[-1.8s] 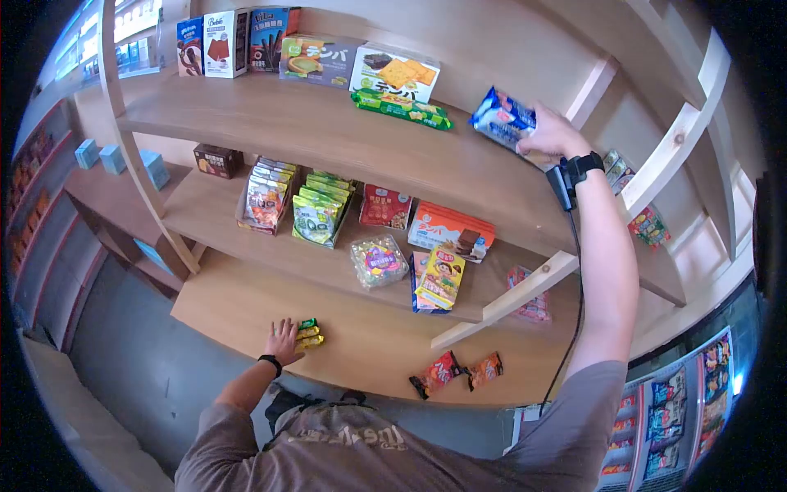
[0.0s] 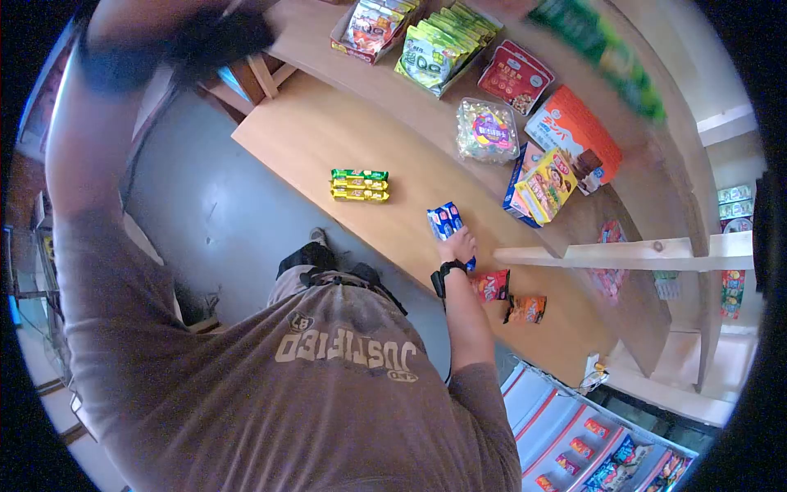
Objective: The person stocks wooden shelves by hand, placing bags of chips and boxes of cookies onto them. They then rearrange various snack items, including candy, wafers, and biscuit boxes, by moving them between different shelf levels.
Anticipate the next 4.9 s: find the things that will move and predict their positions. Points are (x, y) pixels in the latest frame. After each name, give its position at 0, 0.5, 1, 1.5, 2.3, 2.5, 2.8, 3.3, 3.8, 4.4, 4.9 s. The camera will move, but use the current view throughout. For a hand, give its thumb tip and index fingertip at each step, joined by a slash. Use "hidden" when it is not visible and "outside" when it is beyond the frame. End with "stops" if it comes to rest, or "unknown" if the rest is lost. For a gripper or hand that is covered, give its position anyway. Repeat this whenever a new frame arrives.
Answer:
long green biscuit pack: (599, 52) (358, 203) (361, 150) (367, 168) (361, 156) stops
dark brown soda cracker boxes: outside outside outside outside outside (332, 0) (332, 4) outside (258, 28) hidden (694, 100)
left hand: (440, 52)/outside (345, 211)/(352, 207) (352, 154)/(351, 144) (359, 172)/(359, 160) outside outside outside outside (228, 41)/outside unknown
right hand: (441, 236)/(466, 228) (440, 240)/(471, 220) (438, 250)/(469, 242) (426, 267)/(452, 256) (390, 224)/(412, 210) (373, 212)/(397, 201) (361, 218)/(387, 211) (342, 166)/(366, 149) (252, 81)/outside unknown

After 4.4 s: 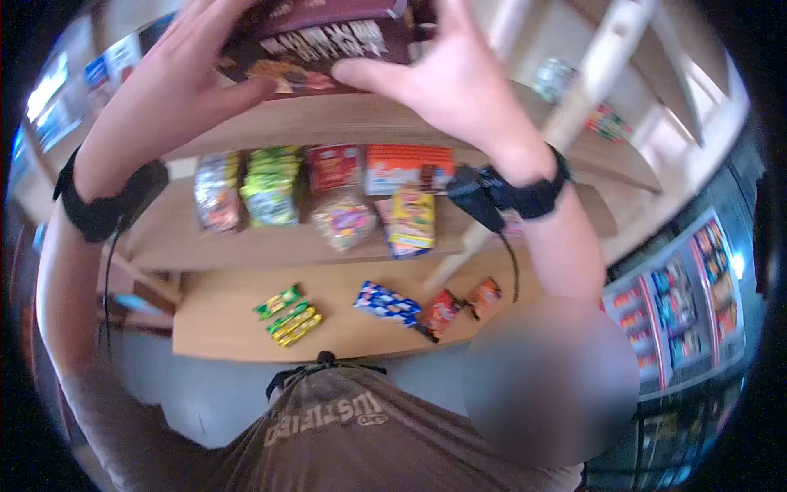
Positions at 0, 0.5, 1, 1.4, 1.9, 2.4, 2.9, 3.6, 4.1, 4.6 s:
dark brown soda cracker boxes: (322, 47) (457, 72) (432, 54) (394, 37) (391, 39) (393, 38) (389, 40) (388, 48) stops
left hand: (248, 78)/outside (295, 106)/(293, 80) (295, 108)/(286, 95) stops
right hand: (351, 58)/outside (468, 90)/(499, 57) (446, 74)/(434, 27) (410, 57)/(395, 14) (415, 48)/(398, 16) (412, 48)/(423, 11) (405, 46)/(415, 29) (481, 91)/(483, 49) (426, 218)/(430, 218) (424, 225)/(420, 225)

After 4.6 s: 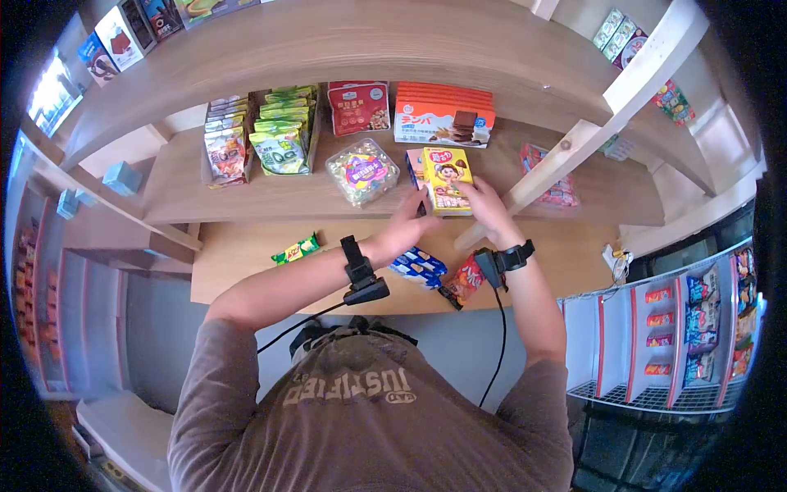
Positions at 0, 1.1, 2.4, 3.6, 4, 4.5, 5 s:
purple Danisa cookie box bundle: (630, 48) (630, 48) (630, 48) (637, 57) (655, 69) outside outside
left hand: (439, 220)/(435, 190) (360, 195)/(361, 171) (348, 194)/(352, 177) (386, 192)/(379, 171) (509, 198)/(521, 167) outside outside
right hand: (454, 183)/(451, 182) (485, 210)/(486, 199) (485, 305)/(482, 291) (641, 56)/(629, 17) (649, 59)/(638, 24) outside outside

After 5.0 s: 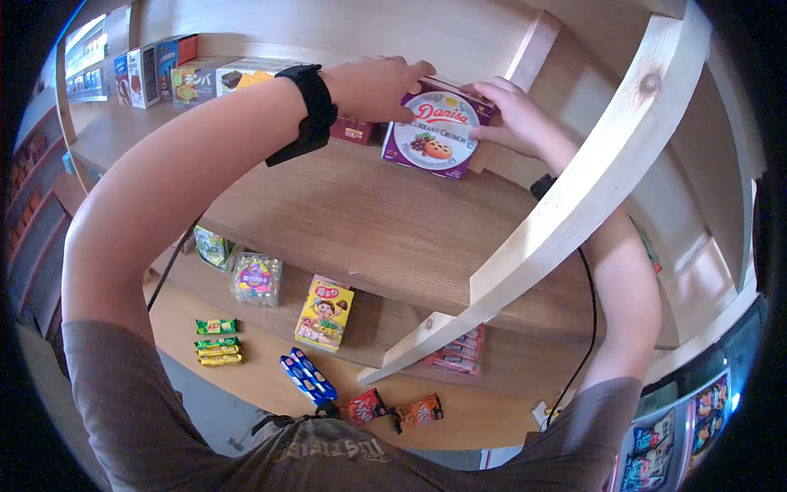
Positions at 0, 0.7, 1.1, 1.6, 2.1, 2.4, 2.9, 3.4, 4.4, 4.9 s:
dark brown soda cracker boxes: (353, 129) (353, 129) (353, 129) (337, 107) stops
left hand: (409, 118)/(424, 76) (403, 114)/(422, 72) (348, 90)/(380, 53) (307, 95)/(316, 71) (312, 94)/(314, 76) (313, 92)/(317, 62) (169, 166)/(166, 144) (155, 175)/(161, 165) (145, 209)/(136, 183) (172, 355)/(168, 345)
right hand: (471, 135)/(465, 91) (472, 142)/(466, 85) (471, 146)/(477, 86) (468, 147)/(474, 90) (470, 147)/(475, 91) (474, 142)/(480, 82) (564, 224)/(566, 188) (610, 235)/(582, 215) (389, 478)/(393, 474) outside

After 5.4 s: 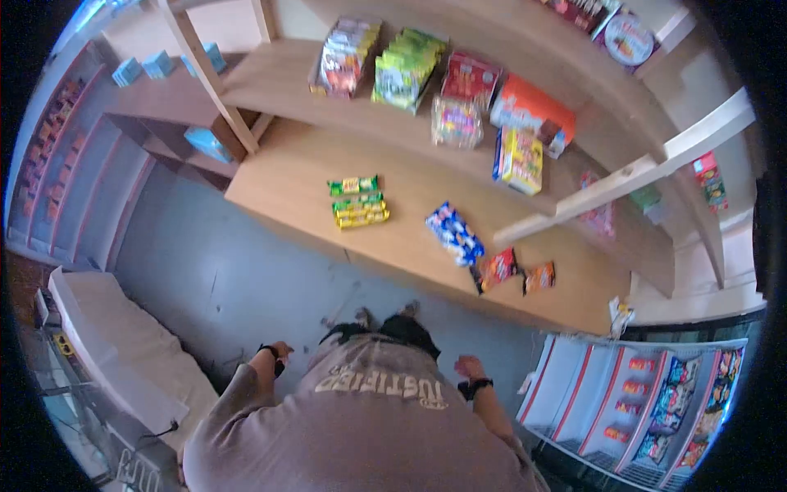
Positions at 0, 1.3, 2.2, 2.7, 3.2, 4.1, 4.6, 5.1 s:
yellow cartoon biscuit box: (520, 159) (520, 159) (520, 160) (539, 170) (530, 175) (532, 168) stops
pink and blue wafer roll box: (499, 155) (499, 155) (499, 155) (508, 157) (510, 156) (455, 119) outside outside
left hand: (288, 357)/(291, 350) (384, 262)/(387, 253) (353, 280)/(357, 275) (509, 163)/(493, 139) (518, 167)/(508, 167) (416, 119)/(425, 109) outside outside
right hand: (454, 365)/(457, 363) (526, 183)/(549, 171) (525, 173)/(538, 165) (546, 179)/(556, 176) (539, 186)/(545, 178) (523, 179)/(538, 168) outside outside

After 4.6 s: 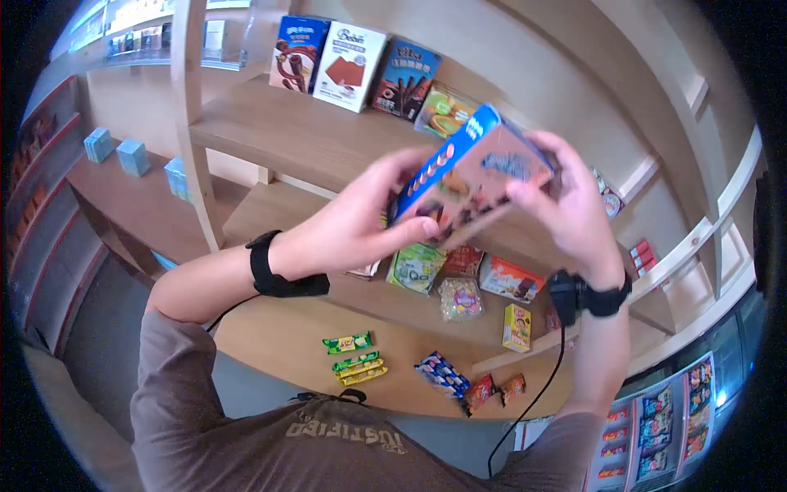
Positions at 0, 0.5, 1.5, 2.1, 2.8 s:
pink and blue wafer roll box: (472, 178) (401, 81) stops
left hand: (429, 229)/(425, 167) (326, 188)/(320, 152) (350, 174)/(337, 142) (380, 127)/(365, 100) (370, 154)/(371, 131)
right hand: (513, 182)/(519, 133) (421, 74)/(433, 46) (448, 89)/(464, 50) (570, 280)/(581, 255) (517, 340)/(532, 337)

